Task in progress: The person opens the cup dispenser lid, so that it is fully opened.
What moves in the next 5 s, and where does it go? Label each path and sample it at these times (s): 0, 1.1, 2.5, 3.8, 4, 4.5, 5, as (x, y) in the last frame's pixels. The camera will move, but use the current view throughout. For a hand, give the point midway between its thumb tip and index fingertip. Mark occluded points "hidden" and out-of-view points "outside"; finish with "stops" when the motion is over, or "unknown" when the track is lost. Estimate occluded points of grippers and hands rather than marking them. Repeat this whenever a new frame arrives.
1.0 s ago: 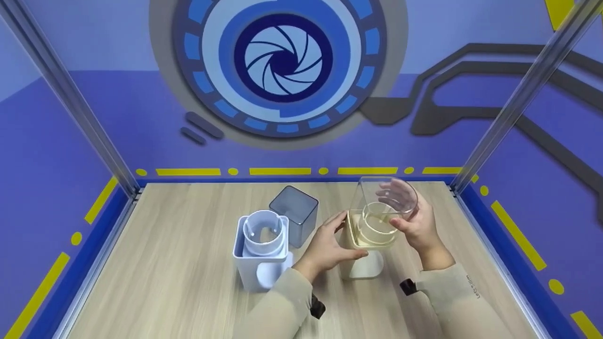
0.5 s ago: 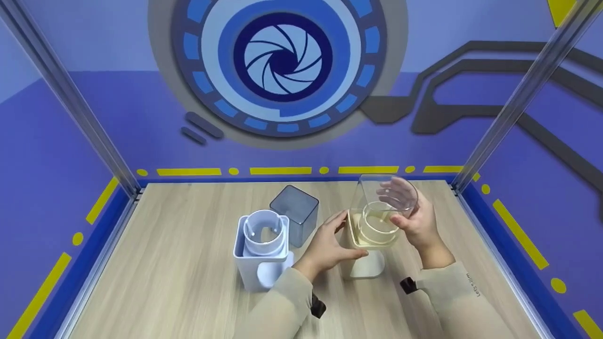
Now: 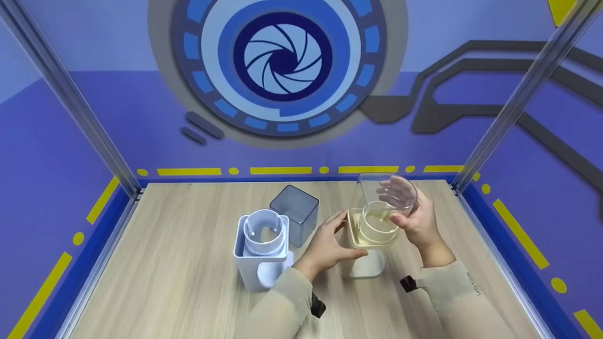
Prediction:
clear plastic dispenser lid: (384, 202) (386, 201) (405, 179) (411, 175) (403, 178) (386, 188) (377, 196)
right hand: (390, 200) (393, 198) (417, 176) (423, 172) (416, 180) (399, 191) (395, 198)

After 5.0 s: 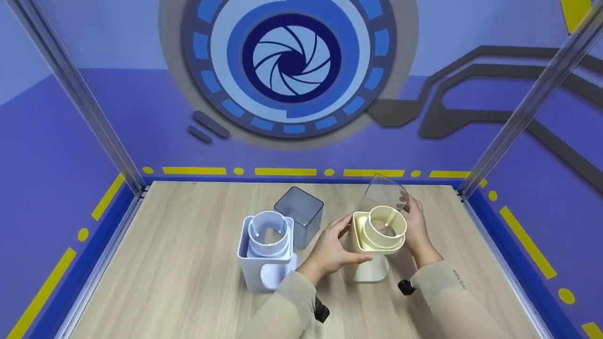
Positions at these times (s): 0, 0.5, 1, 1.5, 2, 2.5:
right hand: (401, 202) (398, 206) (390, 213) (386, 213) (386, 212) (395, 212)

